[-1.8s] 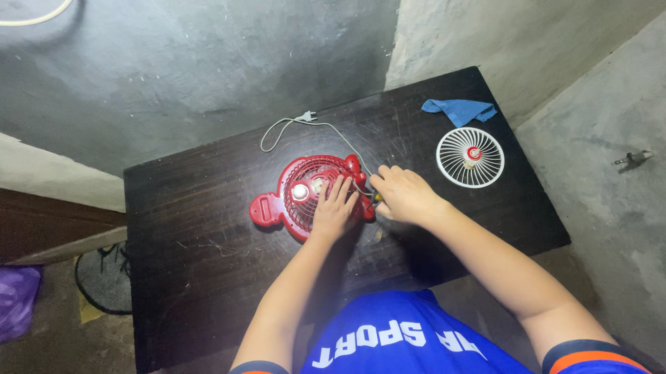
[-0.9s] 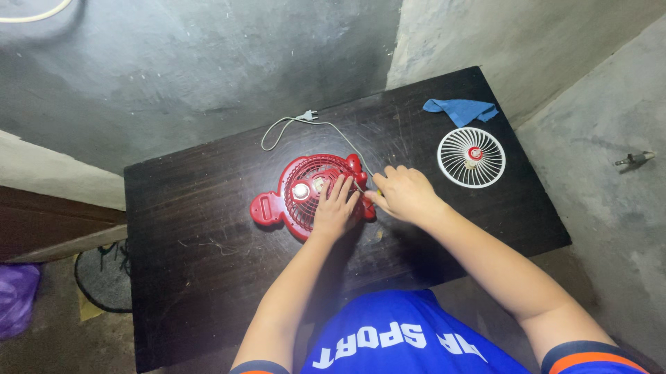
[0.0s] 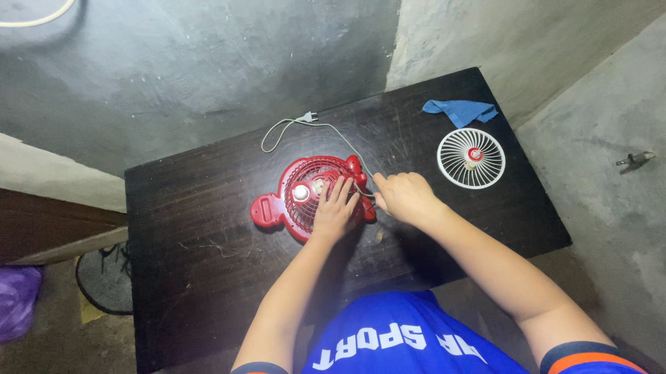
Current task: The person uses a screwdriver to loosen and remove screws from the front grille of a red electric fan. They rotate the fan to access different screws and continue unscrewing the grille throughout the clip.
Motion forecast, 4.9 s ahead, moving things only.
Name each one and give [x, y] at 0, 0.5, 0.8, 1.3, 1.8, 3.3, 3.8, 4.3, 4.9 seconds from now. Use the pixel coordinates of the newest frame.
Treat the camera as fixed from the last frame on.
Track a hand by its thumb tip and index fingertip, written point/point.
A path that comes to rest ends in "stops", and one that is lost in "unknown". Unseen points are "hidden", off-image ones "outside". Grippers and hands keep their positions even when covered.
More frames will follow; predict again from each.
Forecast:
yellow and black screwdriver: hidden hidden hidden hidden [381, 198] hidden [377, 193] [380, 186] [385, 175]
right hand: [376, 196]/[384, 185] [375, 194]/[387, 189] [377, 203]/[382, 186] [377, 203]/[382, 186] [380, 204]/[382, 184] [381, 193]/[380, 178] [376, 200]/[381, 182] [372, 191]/[382, 179] [391, 174]/[388, 161]

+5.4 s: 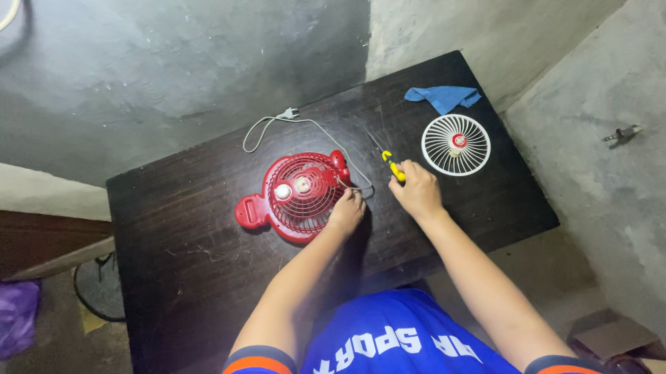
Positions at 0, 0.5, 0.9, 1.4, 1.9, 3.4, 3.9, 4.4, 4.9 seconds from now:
yellow and black screwdriver: [389, 161] [388, 171] [389, 176] [378, 180] [370, 182] [391, 173] [385, 154] [314, 209] [309, 213]
left hand: [360, 211]/[359, 200] [360, 209]/[359, 203] [361, 208]/[359, 206] [355, 213]/[357, 200] [360, 209]/[357, 205] [351, 203]/[354, 199] [330, 208]/[331, 193] [309, 241]/[290, 206] [307, 242]/[293, 206]
right hand: [393, 177]/[400, 169] [392, 191]/[401, 181] [391, 198]/[401, 190] [379, 210]/[375, 197] [363, 216]/[361, 188] [394, 190]/[401, 178] [374, 166]/[389, 137] [311, 224]/[308, 199] [306, 228]/[303, 203]

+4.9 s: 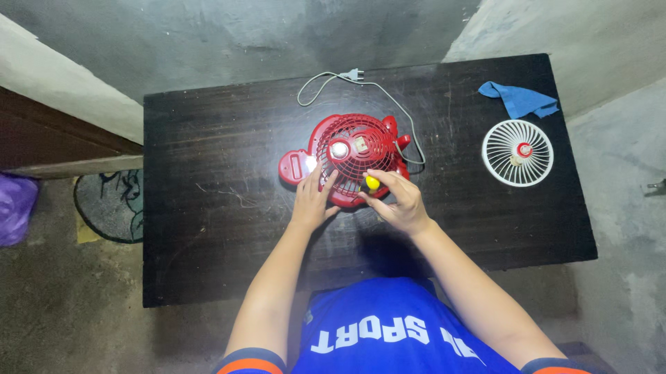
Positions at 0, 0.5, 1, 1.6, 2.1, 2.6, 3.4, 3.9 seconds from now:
left hand: [337, 211]/[336, 171] [330, 201]/[337, 171] [352, 211]/[343, 166] [351, 204]/[343, 154] [352, 201]/[339, 153] [350, 201]/[339, 154] [351, 201]/[336, 160] [352, 202]/[339, 154]
right hand: [362, 197]/[370, 170] [360, 199]/[368, 172] [360, 203]/[361, 179] [354, 174]/[369, 172] [351, 193]/[345, 165] [338, 187]/[352, 169] [341, 182]/[343, 163] [347, 191]/[344, 159]

